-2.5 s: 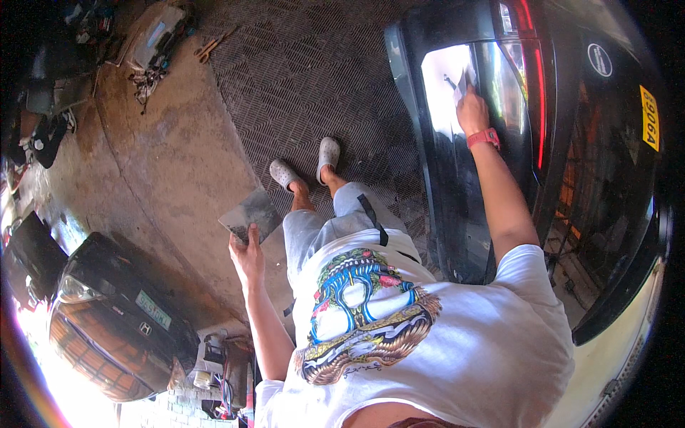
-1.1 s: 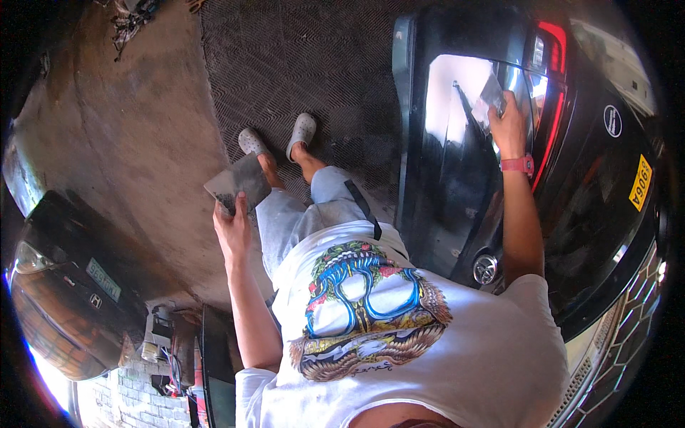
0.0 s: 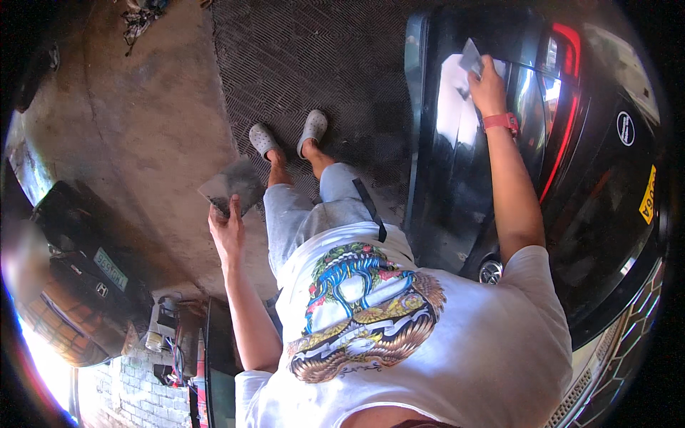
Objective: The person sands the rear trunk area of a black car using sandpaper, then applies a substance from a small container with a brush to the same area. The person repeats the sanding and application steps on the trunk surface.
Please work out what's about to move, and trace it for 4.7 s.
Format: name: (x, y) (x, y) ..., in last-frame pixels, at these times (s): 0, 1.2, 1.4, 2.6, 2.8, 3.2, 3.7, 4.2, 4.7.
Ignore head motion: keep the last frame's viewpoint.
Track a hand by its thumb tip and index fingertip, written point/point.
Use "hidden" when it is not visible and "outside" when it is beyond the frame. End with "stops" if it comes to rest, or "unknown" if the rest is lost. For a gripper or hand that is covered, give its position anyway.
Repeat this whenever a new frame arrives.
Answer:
metal filler spreader with pale corner: (232, 188) (304, 224) (365, 257) (394, 342) (404, 344) (429, 344) (442, 342) (461, 334) (472, 327)
metal filler spreader with beige edge: (471, 59) (346, 227) (329, 277) (384, 344) (398, 349) (407, 350) (425, 342) (443, 342) (456, 332)
left hand: (234, 195)/(229, 196) (295, 234)/(295, 201) (329, 271)/(336, 245) (391, 344)/(388, 339) (400, 349)/(395, 344) (429, 345)/(429, 341) (440, 345)/(443, 340) (462, 335)/(465, 329) (472, 328)/(474, 324)
right hand: (473, 72)/(479, 59) (352, 232)/(366, 216) (349, 272)/(347, 263) (389, 347)/(389, 344) (399, 354)/(397, 349) (408, 352)/(411, 349) (423, 344)/(426, 342) (445, 343)/(446, 342) (456, 334)/(454, 332)

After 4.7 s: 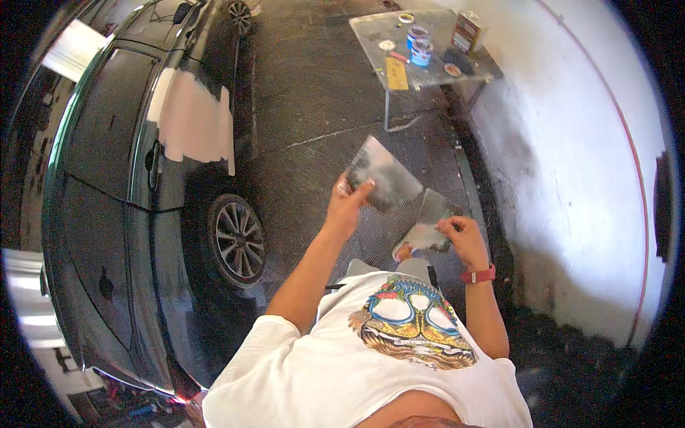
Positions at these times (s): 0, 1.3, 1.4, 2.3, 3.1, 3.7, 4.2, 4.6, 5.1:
metal filler spreader with pale corner: (382, 175) (377, 45) (377, 45) (388, 44) (412, 71) (411, 72) (405, 71) (407, 60) (408, 73)
metal filler spreader with beige edge: (432, 221) (424, 72) (421, 62) (414, 43) (401, 62) (399, 63) (390, 65) (390, 58) (390, 70)
long narrow putty knife: hidden (431, 61) (431, 61) (431, 61) (427, 60) (432, 63) (437, 65) (444, 54) (434, 64)
left hand: (374, 182)/(370, 170) (371, 42)/(369, 45) (370, 41)/(369, 44) (384, 40)/(379, 45) (404, 66)/(404, 71) (405, 70)/(404, 74) (400, 69)/(399, 72) (403, 58)/(401, 63) (404, 70)/(401, 76)
right hand: (439, 222)/(438, 229) (428, 70)/(423, 65) (425, 59)/(422, 50) (413, 40)/(408, 35) (427, 49)/(428, 54) (432, 52)/(430, 57) (443, 54)/(439, 58) (452, 42)/(448, 46) (433, 54)/(431, 60)

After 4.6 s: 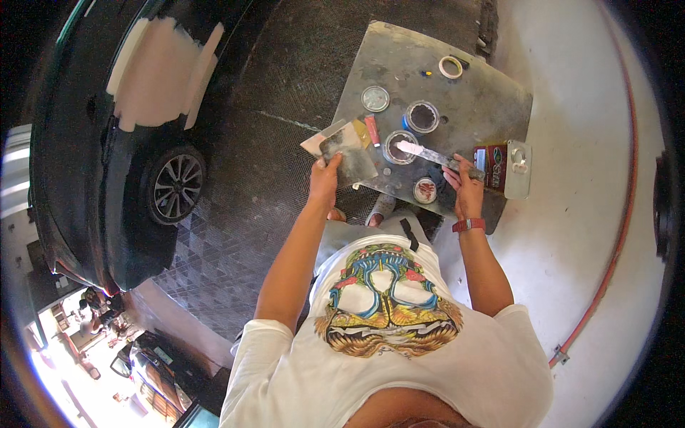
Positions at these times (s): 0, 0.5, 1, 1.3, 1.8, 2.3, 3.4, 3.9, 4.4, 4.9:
metal filler spreader with pale corner: (349, 155) (327, 181) (315, 186) (332, 165) (383, 128) (379, 124) (318, 176) (355, 150) (389, 121) (382, 125)
metal filler spreader with beige edge: (324, 139) (303, 166) (293, 172) (308, 149) (355, 106) (356, 105) (298, 156) (328, 128) (364, 94) (342, 104)
long narrow putty knife: (440, 159) (426, 149) (424, 153) (433, 154) (468, 173) (437, 185) (421, 157) (453, 168) (442, 192) (453, 173)
left hand: (339, 155)/(340, 150) (318, 180)/(320, 175) (305, 186)/(306, 181) (323, 164)/(325, 160) (369, 123)/(375, 123) (362, 119)/(373, 115) (299, 177)/(307, 169) (339, 146)/(346, 143) (373, 115)/(386, 112) (366, 122)/(374, 119)
right hand: (461, 160)/(455, 156) (432, 141)/(426, 143) (441, 149)/(433, 147) (458, 156)/(450, 152) (500, 198)/(492, 184) (458, 234)/(446, 221) (431, 154)/(426, 151) (477, 182)/(469, 173) (461, 246)/(448, 236) (474, 199)/(469, 186)

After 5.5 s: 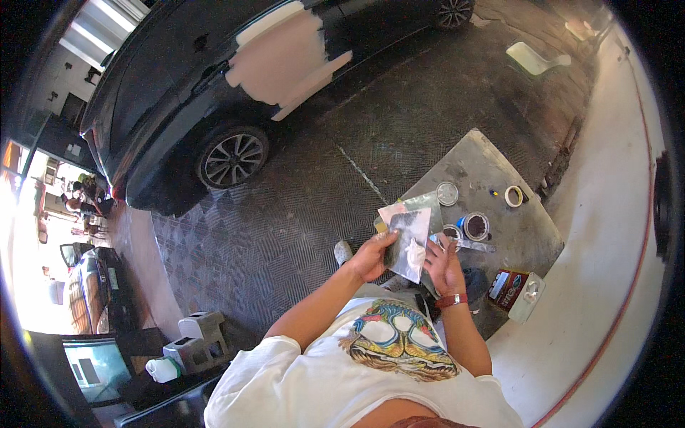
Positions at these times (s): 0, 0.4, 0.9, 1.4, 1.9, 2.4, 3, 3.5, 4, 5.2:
metal filler spreader with pale corner: (407, 244) (382, 234) (315, 242) (262, 268) (256, 276) (295, 280) (371, 272) (357, 263) (319, 239) (314, 296)
metal filler spreader with beige edge: (415, 203) (456, 216) (350, 272) (287, 299) (271, 308) (346, 277) (365, 234) (342, 238) (335, 219) (314, 269)
left hand: (395, 232)/(407, 228) (368, 229)/(383, 226) (302, 244)/(309, 233) (241, 269)/(255, 256) (236, 276)/(244, 264) (278, 273)/(291, 266) (364, 252)/(374, 247) (345, 253)/(354, 248) (302, 235)/(313, 231) (297, 293)/(305, 288)
right hand: (452, 241)/(439, 235) (449, 227)/(458, 204) (347, 301)/(325, 289) (295, 313)/(276, 289) (276, 327)/(259, 316) (346, 291)/(352, 265) (381, 260)/(381, 251) (353, 200)/(362, 199) (386, 246)/(401, 223) (411, 218)/(420, 221)

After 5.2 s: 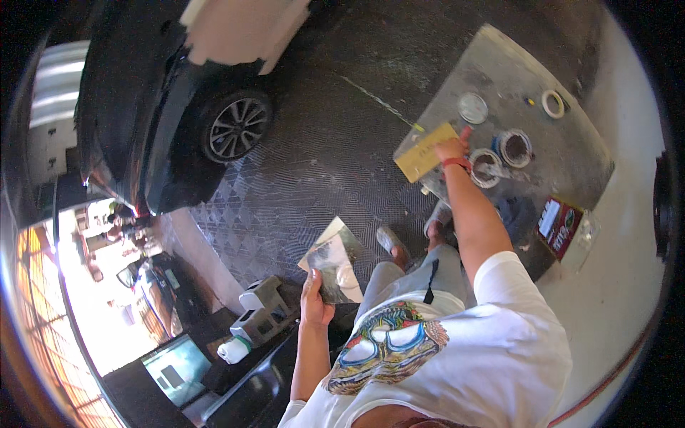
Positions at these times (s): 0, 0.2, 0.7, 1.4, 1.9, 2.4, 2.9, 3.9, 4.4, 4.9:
metal filler spreader with pale corner: (335, 267) (331, 272) (307, 273) (293, 278) (288, 281) (281, 287) (277, 295) (286, 286) (282, 288) (280, 291)
metal filler spreader with beige edge: (330, 236) (324, 241) (295, 249) (278, 259) (272, 261) (261, 267) (254, 273) (263, 265) (258, 267) (257, 270)
red hardener tube: (464, 136) (456, 122) (362, 232) (298, 284) (284, 287) (278, 295) (270, 301) (281, 289) (279, 290) (277, 286)
left hand: (315, 270)/(325, 260) (311, 272)/(322, 261) (289, 275)/(301, 262) (278, 279)/(288, 266) (272, 281)/(283, 269) (264, 286)/(274, 272) (260, 291)/(270, 279) (268, 284)/(279, 271) (264, 286)/(275, 272) (263, 288)/(274, 276)
right hand: (438, 142)/(450, 142) (443, 137)/(448, 131) (373, 241)/(370, 231) (309, 285)/(307, 275) (292, 288)/(296, 283) (279, 292)/(292, 288) (269, 300)/(282, 293) (293, 298)/(278, 283) (284, 293)/(282, 286) (283, 291)/(287, 287)

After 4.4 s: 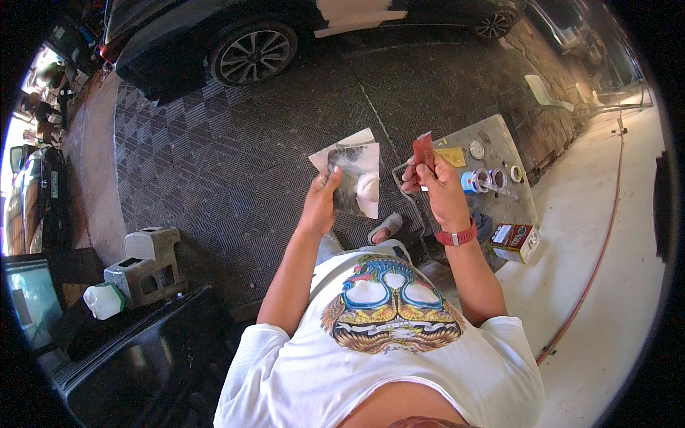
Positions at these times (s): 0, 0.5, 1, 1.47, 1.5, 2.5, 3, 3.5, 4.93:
metal filler spreader with pale corner: (354, 180) (356, 181) (360, 181) (364, 183) (363, 183) (368, 185) (368, 185) (372, 183) (438, 147)
metal filler spreader with beige edge: (341, 143) (343, 144) (347, 142) (350, 144) (349, 144) (357, 142) (354, 145) (359, 142) (438, 126)
red hardener tube: (424, 155) (418, 152) (402, 163) (399, 163) (399, 163) (394, 170) (397, 164) (416, 155) (474, 146)
left hand: (337, 167)/(347, 162) (339, 167)/(350, 163) (343, 166)/(356, 162) (345, 166)/(359, 162) (345, 166)/(359, 161) (348, 166)/(362, 162) (348, 168)/(360, 163) (353, 166)/(364, 162) (435, 133)/(431, 136)
right hand: (419, 163)/(410, 159) (418, 162)/(410, 164) (406, 167)/(400, 168) (399, 164)/(399, 166) (398, 164)/(398, 167) (391, 168)/(403, 178) (398, 168)/(406, 170) (415, 162)/(416, 158) (489, 192)/(486, 197)

